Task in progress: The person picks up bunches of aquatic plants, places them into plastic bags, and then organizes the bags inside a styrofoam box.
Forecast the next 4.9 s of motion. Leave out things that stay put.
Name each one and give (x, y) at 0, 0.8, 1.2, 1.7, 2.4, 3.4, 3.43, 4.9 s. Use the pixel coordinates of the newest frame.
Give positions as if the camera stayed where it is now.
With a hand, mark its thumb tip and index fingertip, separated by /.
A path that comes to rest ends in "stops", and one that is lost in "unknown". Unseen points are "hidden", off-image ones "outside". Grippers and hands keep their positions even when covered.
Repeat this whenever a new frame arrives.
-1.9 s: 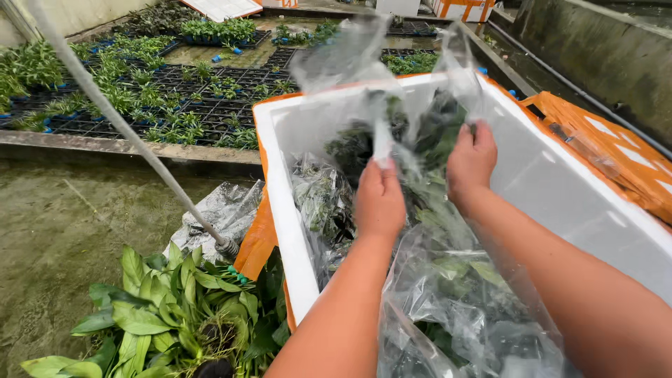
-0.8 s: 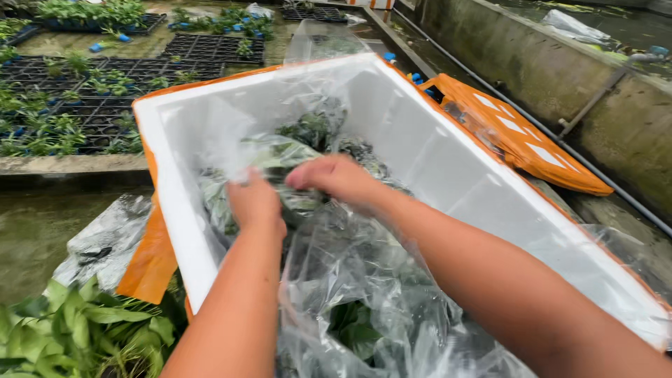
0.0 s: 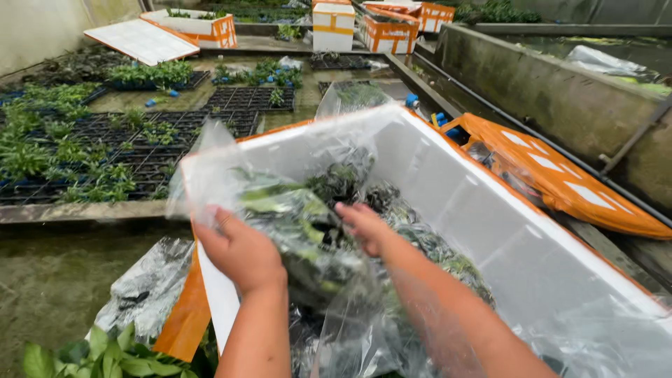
clear plastic bag of light green plants: hidden hidden hidden (455, 272) (477, 303) (418, 214) (423, 212) (467, 223)
clear plastic bag of leafy plants: (284, 226) (287, 227) (304, 232) (356, 201) (350, 217) hidden hidden hidden
small bag of dark plants: (344, 168) (350, 168) (380, 167) (367, 171) (351, 176) stops
left hand: (226, 210)/(213, 207) (224, 205)/(226, 202) (236, 204)/(232, 203) (397, 229)/(385, 230) (332, 201)/(339, 214) (415, 255)/(417, 243) (402, 253)/(397, 241) (227, 184)/(229, 183)
right hand: (340, 198)/(357, 206) (368, 173)/(367, 177) (415, 153)/(412, 146) (350, 272)/(356, 210) (447, 277)/(452, 265) (447, 202)/(454, 197) (455, 201)/(462, 197) (503, 188)/(513, 206)

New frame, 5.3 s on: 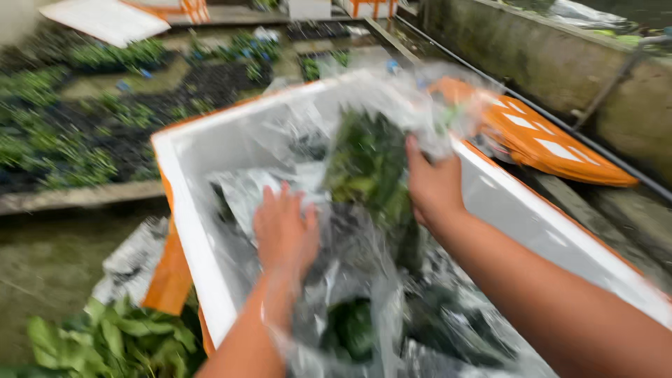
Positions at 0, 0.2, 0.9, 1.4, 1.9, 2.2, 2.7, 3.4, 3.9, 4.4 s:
clear plastic bag of light green plants: (383, 163) (338, 147) hidden hidden hidden hidden hidden hidden hidden hidden
left hand: (319, 214)/(309, 200) (292, 213)/(287, 209) unknown
right hand: (415, 147)/(427, 132) (385, 79)/(387, 56) unknown

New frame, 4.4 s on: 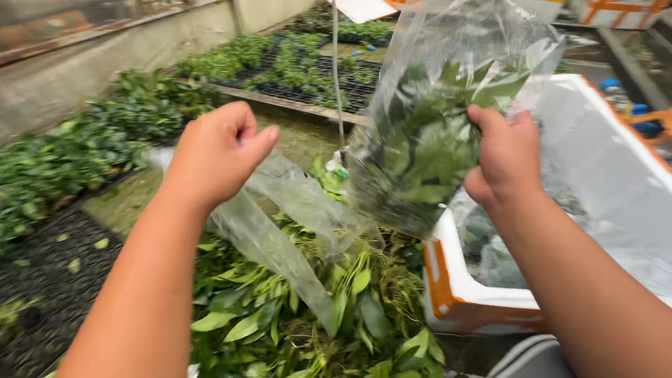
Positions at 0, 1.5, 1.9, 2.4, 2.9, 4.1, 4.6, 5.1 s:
clear plastic bag of light green plants: (268, 242) (327, 299) (211, 274) (252, 235) (227, 224) (281, 346) (301, 300) (336, 239)
clear plastic bag of leafy plants: (436, 136) (357, 133) (347, 222) (375, 238) (377, 176) (358, 302) (443, 177) (373, 199)
left hand: (280, 143)/(256, 152) (301, 177)/(333, 197) (308, 177)/(304, 192) (350, 224)/(330, 209) (310, 140)/(302, 137) (328, 105)/(340, 122) (310, 258)/(288, 206) (281, 162)/(287, 151)
right hand: (472, 112)/(490, 114) (400, 125)/(385, 131) (445, 159)/(481, 149) (367, 201)/(375, 208) (407, 117)/(406, 124) (336, 214)/(318, 161) (503, 106)/(489, 90) (421, 148)/(409, 132)

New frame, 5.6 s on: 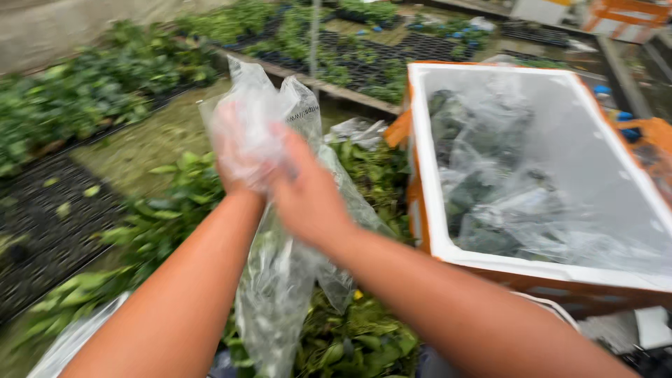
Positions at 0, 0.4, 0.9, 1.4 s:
clear plastic bag of light green plants: (273, 242) (122, 261) (61, 372) outside
clear plastic bag of leafy plants: (310, 189) (164, 209) (67, 340) (110, 371)
left hand: (275, 121)/(272, 116) outside/(5, 109) outside outside/(32, 361)
right hand: (269, 174)/(278, 126) (107, 73)/(74, 34) (125, 325)/(129, 319) outside

